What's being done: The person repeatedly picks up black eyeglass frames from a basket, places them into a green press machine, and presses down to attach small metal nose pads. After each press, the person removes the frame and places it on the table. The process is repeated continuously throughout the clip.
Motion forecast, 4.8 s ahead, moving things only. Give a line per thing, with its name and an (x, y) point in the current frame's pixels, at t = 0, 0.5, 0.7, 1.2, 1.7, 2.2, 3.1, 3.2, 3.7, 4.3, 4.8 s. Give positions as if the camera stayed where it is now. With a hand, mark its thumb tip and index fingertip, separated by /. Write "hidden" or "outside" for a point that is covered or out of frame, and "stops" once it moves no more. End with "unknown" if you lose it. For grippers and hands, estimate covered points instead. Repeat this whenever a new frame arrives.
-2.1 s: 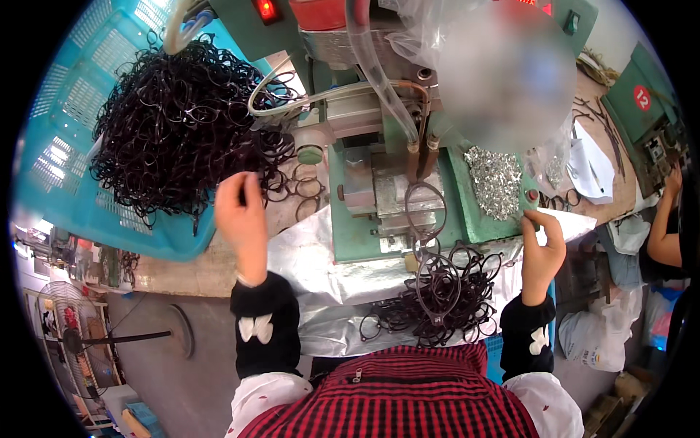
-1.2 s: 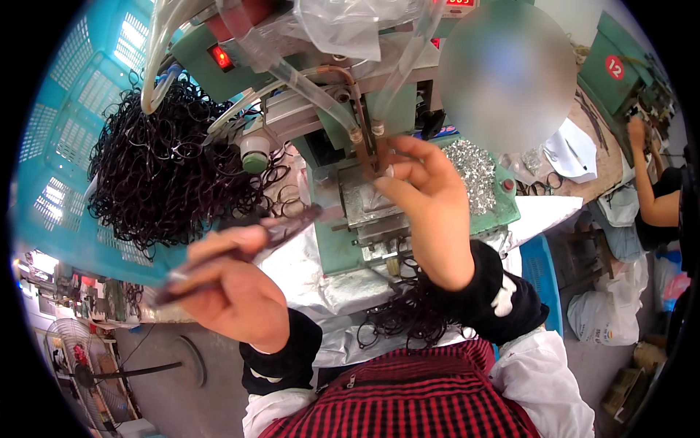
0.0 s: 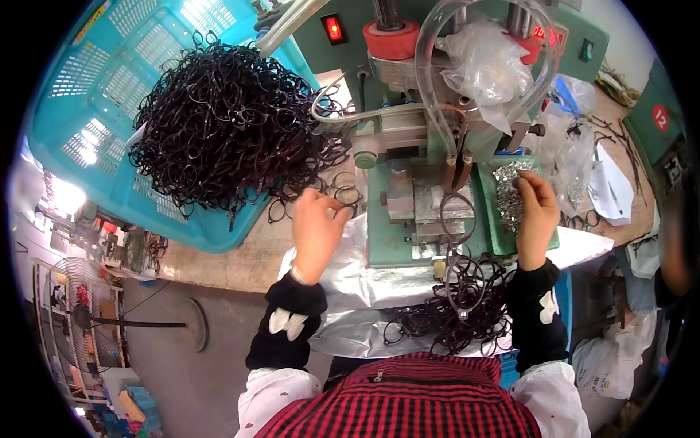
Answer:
dark eyeglass frame: hidden (317, 210) (325, 237) (427, 284) (385, 253) (381, 231) (350, 144) (355, 147) (357, 150) (423, 240) (463, 260)
left hand: (343, 213)/(337, 208) (297, 195)/(303, 193) (307, 201)/(319, 216) (412, 354)/(415, 337) (326, 196)/(368, 219) (346, 185)/(370, 199) (314, 144)/(314, 128) (323, 143)/(320, 126) (322, 153)/(318, 134) (406, 260)/(408, 253) (446, 255)/(456, 257)
right hand: (522, 183)/(521, 174) (524, 231)/(525, 218) (462, 187)/(473, 155) (457, 187)/(471, 153) (515, 209)/(518, 205) (537, 208)/(538, 207) (458, 187)/(472, 152) (465, 187)/(473, 157) (453, 195)/(476, 150) (489, 211)/(485, 181) (533, 196)/(535, 187)

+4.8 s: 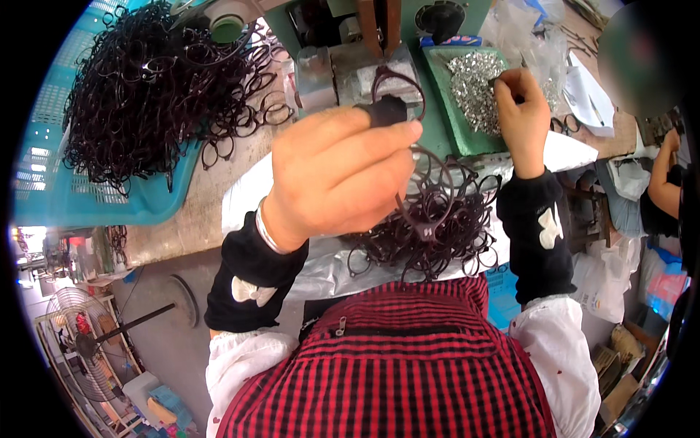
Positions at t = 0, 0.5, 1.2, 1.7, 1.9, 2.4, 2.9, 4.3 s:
dark eyeglass frame: hidden hidden hidden hidden (226, 124) (409, 149) stops
left hand: (392, 155)/(402, 154) (347, 211)/(331, 216) (312, 194)/(307, 195) (260, 130)/(260, 117) (234, 113)/(231, 108) (387, 164)/(402, 167) (314, 190)/(309, 183) (297, 182)/(296, 180)
right hand: (500, 86)/(501, 76) (466, 42)/outside (490, 68)/(487, 58) (412, 67)/(423, 25) (388, 67)/(405, 17) (475, 93)/(480, 79) (497, 94)/(498, 87) (399, 72)/(415, 34)

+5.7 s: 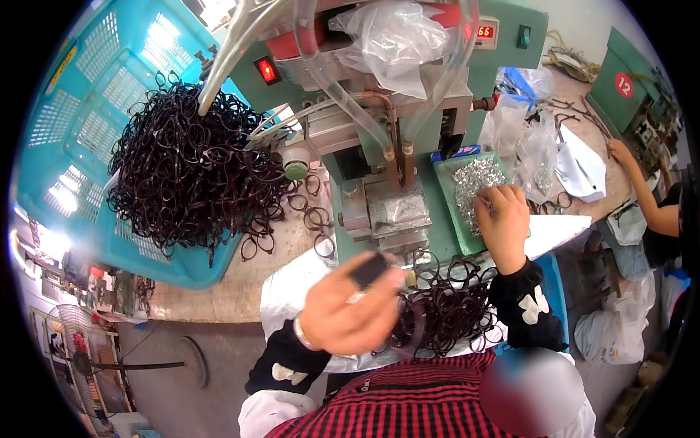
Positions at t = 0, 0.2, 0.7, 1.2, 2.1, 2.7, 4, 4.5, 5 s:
dark eyeglass frame: (402, 303) (432, 283) (426, 256) (421, 259) (421, 259) hidden hidden hidden hidden
dark eyeglass frame: hidden hidden hidden hidden (272, 207) (373, 304) (419, 258) (419, 258) hidden
dark eyeglass frame: hidden hidden hidden hidden hidden hidden hidden (214, 213) (241, 220)
left hand: (382, 295)/(388, 299) (422, 285)/(428, 270) (417, 245)/(425, 237) (211, 192)/(210, 187) (281, 218)/(275, 212) (364, 305)/(365, 302) (211, 209)/(207, 219) (224, 236)/(226, 224) (226, 215)/(235, 217)
right hand: (482, 201)/(485, 197) (490, 195)/(490, 188) (475, 203)/(473, 200) (482, 199)/(482, 192) (419, 196)/(425, 169) (417, 214)/(419, 170) (482, 193)/(482, 184) (444, 202)/(440, 187) (409, 198)/(421, 158)

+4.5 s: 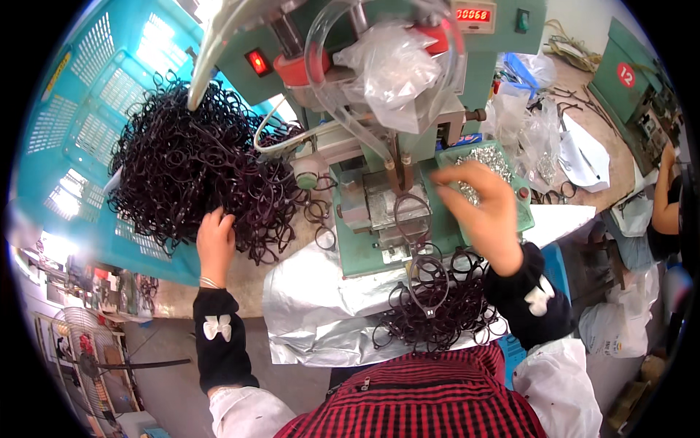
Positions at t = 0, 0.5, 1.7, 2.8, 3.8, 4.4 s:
dark eyeglass frame: (217, 207) (243, 213) (427, 251) (423, 251) hidden hidden
dark eyeglass frame: hidden hidden hidden (305, 253) (304, 210) (422, 249)
left hand: (227, 230)/(229, 217) (228, 208)/(237, 210) (414, 265)/(421, 262) (310, 247)/(322, 241) (342, 224)/(377, 214) (413, 229)/(441, 249)
right hand: (446, 192)/(442, 176) (411, 187)/(422, 146) (469, 181)/(466, 171) (473, 210)/(467, 199) (449, 206)/(447, 171) (460, 164)/(463, 160)

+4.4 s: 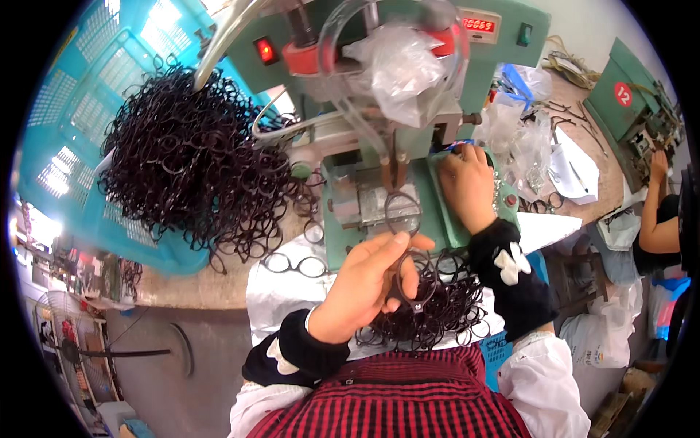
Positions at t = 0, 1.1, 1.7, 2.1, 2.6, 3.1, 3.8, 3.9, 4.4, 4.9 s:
dark eyeglass frame: hidden (262, 229) (267, 166) (405, 259) (406, 247) (408, 247) (408, 247) (408, 247) hidden hidden
dark eyeglass frame: hidden hidden hidden hidden hidden hidden (279, 227) (282, 232) (278, 160) (291, 157)
left hand: (400, 228)/(427, 249) (266, 235)/(264, 229) (266, 189)/(261, 165) (390, 264)/(397, 267) (396, 282)/(404, 270) (291, 187)/(293, 179) (274, 223)/(278, 213) (278, 229)/(277, 222) (255, 164)/(251, 150) (279, 168)/(269, 156)
right hand: (449, 168)/(451, 164) (448, 202)/(445, 191) (396, 190)/(408, 152) (450, 193)/(451, 175) (465, 181)/(466, 175) (466, 183)/(466, 175) (416, 191)/(422, 170) (410, 186)/(420, 159) (394, 189)/(403, 155) (401, 206)/(410, 165)

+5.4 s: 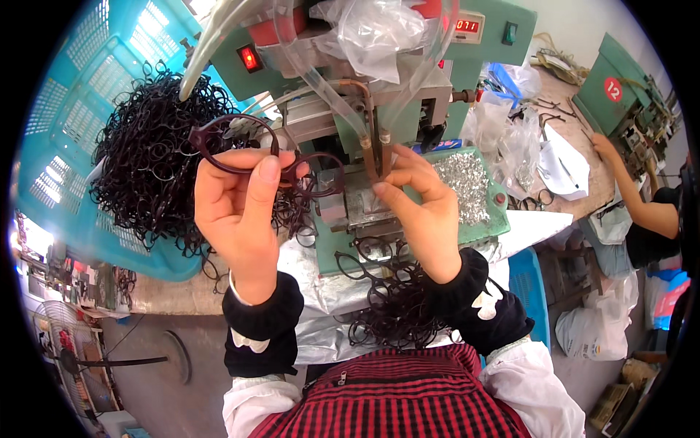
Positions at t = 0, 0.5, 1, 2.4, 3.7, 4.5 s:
dark eyeglass frame: (282, 162) (398, 254) (395, 248) (395, 248) hidden hidden
dark eyeglass frame: hidden hidden hidden (251, 196) (395, 246) (395, 246)
left hand: (265, 166)/(259, 167) (391, 274)/(394, 261) (159, 288)/(154, 285) (242, 175)/(296, 172) (187, 199)/(185, 194) (245, 207)/(255, 216)
right hand: (377, 195)/(383, 186) (493, 210)/(497, 191) (469, 193)/(469, 186) (379, 190)/(390, 155) (466, 186)/(465, 178) (409, 195)/(406, 173)

